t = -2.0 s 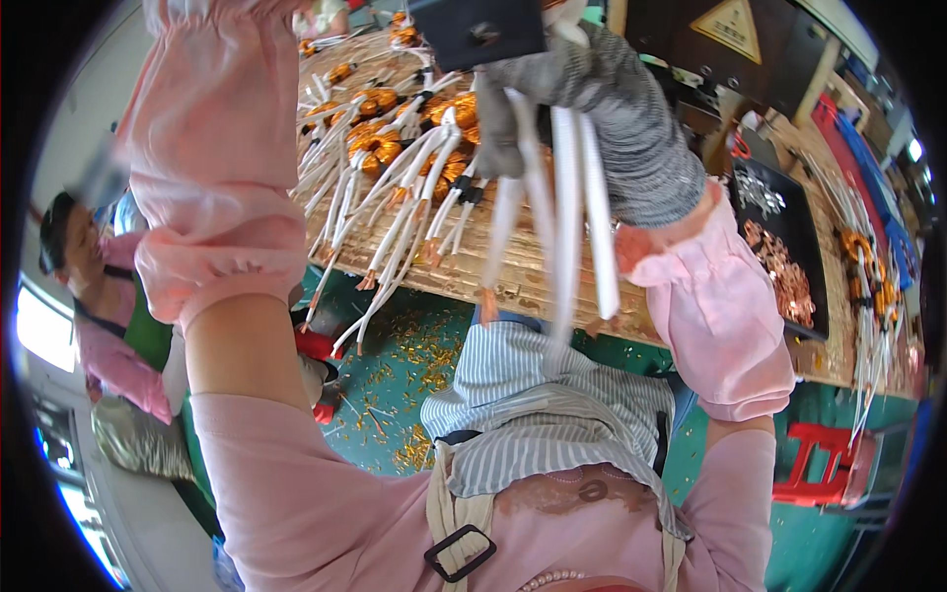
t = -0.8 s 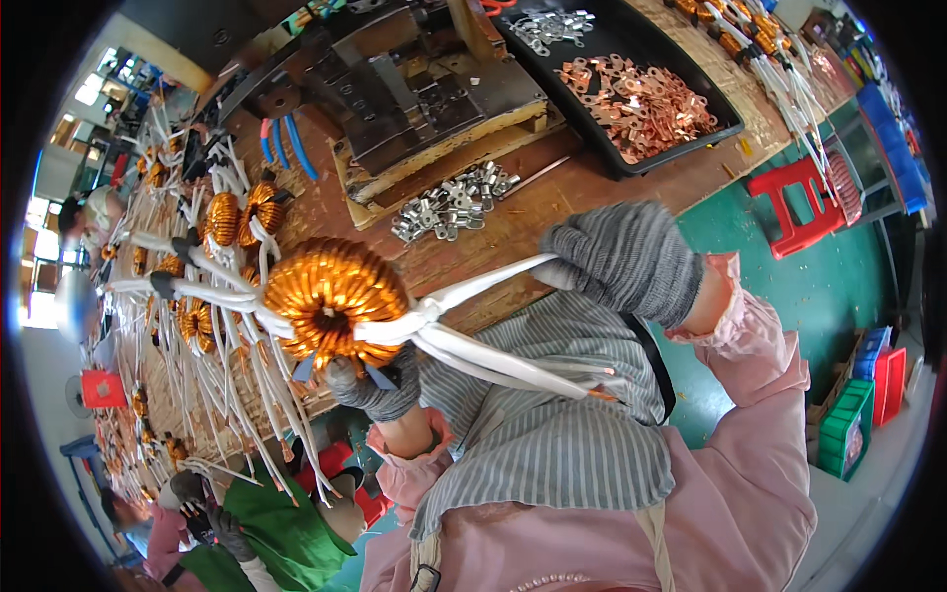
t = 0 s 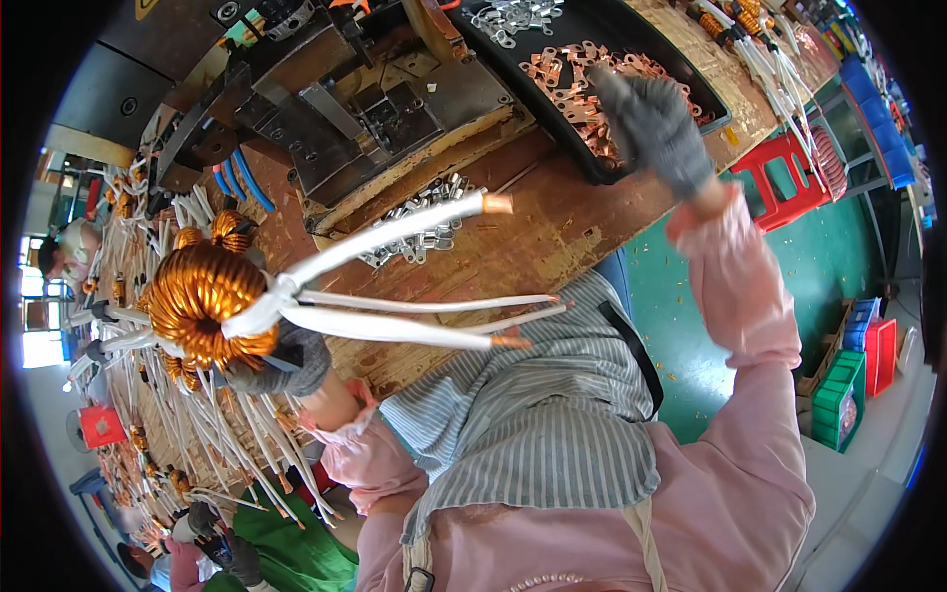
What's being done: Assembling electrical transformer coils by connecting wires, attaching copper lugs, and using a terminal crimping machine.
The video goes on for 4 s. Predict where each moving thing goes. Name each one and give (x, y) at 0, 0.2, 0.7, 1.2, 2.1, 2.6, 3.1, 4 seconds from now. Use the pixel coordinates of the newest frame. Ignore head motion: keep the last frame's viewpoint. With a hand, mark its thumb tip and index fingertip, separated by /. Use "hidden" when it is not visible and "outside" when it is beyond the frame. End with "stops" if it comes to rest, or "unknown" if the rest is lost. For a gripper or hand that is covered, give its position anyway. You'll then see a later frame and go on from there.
copper toroidal coil with white leads: (212, 306) (209, 286) (211, 289) (212, 285) (208, 287) (199, 317) stops
copper ring lug: hidden hidden hidden (506, 157) (472, 180) (414, 159) (382, 136) (360, 133)
left hand: (219, 374)/(198, 287) (216, 350)/(207, 281) (223, 355)/(224, 282) (217, 357)/(218, 274) (214, 353)/(219, 275) (214, 377)/(205, 307) (207, 369)/(200, 315) (206, 369)/(196, 308)
right hand: (605, 82)/(600, 120) (589, 60)/(606, 43) (574, 68)/(592, 56) (514, 174)/(510, 157) (507, 185)/(487, 164) (465, 148)/(440, 128) (413, 113)/(400, 106) (399, 83)/(396, 87)

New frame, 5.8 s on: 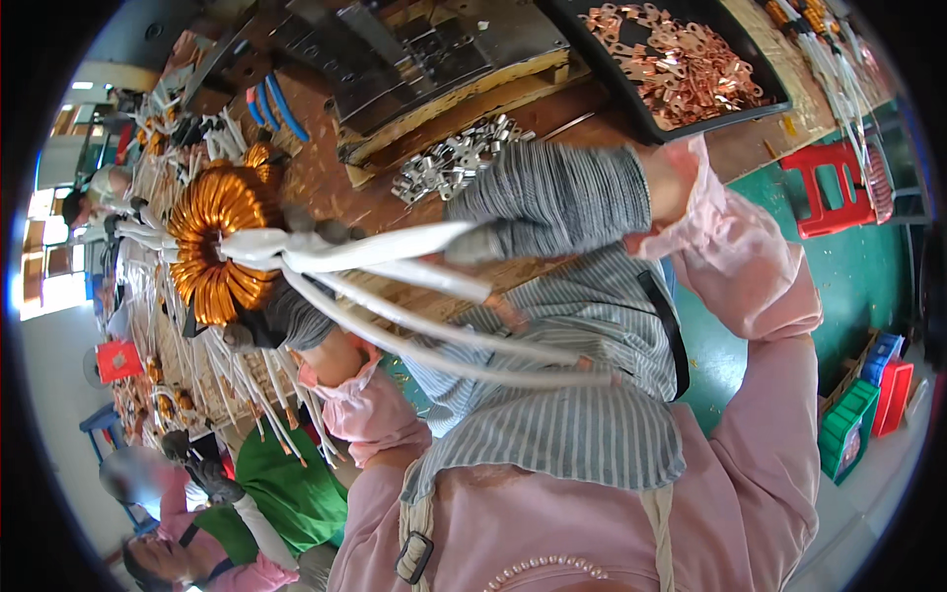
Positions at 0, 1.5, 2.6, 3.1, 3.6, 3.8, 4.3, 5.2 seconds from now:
copper toroidal coil with white leads: (225, 244) (231, 202) (236, 221) (237, 220) (210, 222) stops
copper ring lug: (505, 311) (445, 306) (463, 257) (460, 259) (419, 245) stops
copper ring lug: hidden hidden (520, 99) (461, 103) (432, 84) (429, 74) (420, 66) (427, 61)
left hand: (235, 344)/(250, 221) (233, 289)/(248, 192) (235, 256)/(249, 197) (234, 253)/(253, 193) (231, 245)/(231, 193) (230, 238)/(231, 188) (228, 225)/(233, 182) (228, 225)/(238, 184)
right hand: (473, 261)/(471, 234) (473, 173)/(485, 175) (527, 85)/(520, 79) (489, 94)/(463, 79) (466, 62)/(446, 60) (460, 49)/(440, 47) (442, 39)/(426, 37) (445, 13)/(445, 15)

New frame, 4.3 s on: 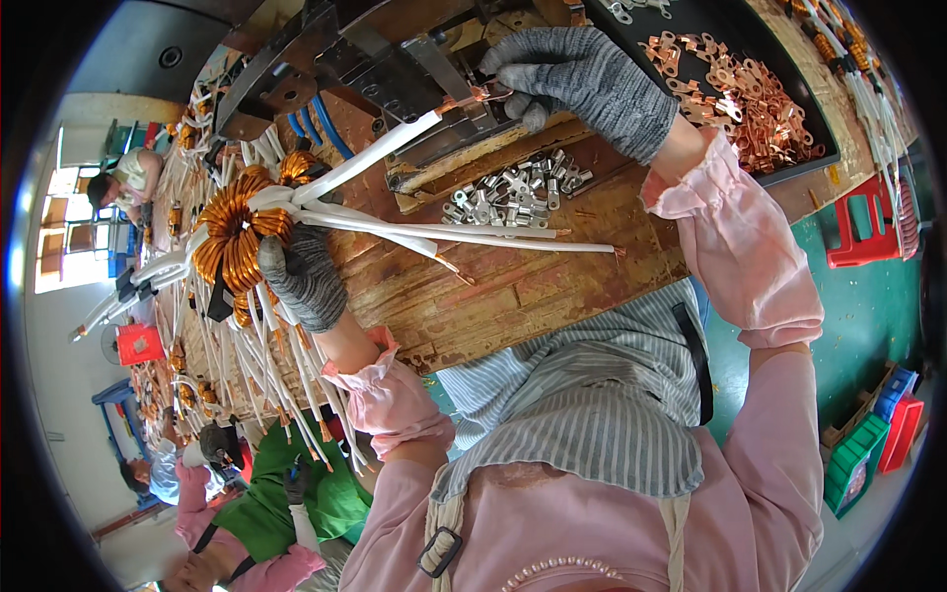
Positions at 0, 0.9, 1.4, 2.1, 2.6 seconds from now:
copper toroidal coil with white leads: (240, 231) (242, 237) (241, 237) (229, 281) (278, 361)
copper ring lug: (460, 274) (458, 274) (458, 275) (478, 330) (522, 425)
left hand: (266, 249)/(268, 197) (265, 248)/(274, 199) (265, 248)/(270, 199) (260, 318)/(265, 242) (348, 375)/(335, 324)
right hand: (506, 70)/(486, 63) (509, 38)/(505, 37) (670, 16)/(660, 10) (540, 281)/(539, 255) (564, 408)/(520, 317)

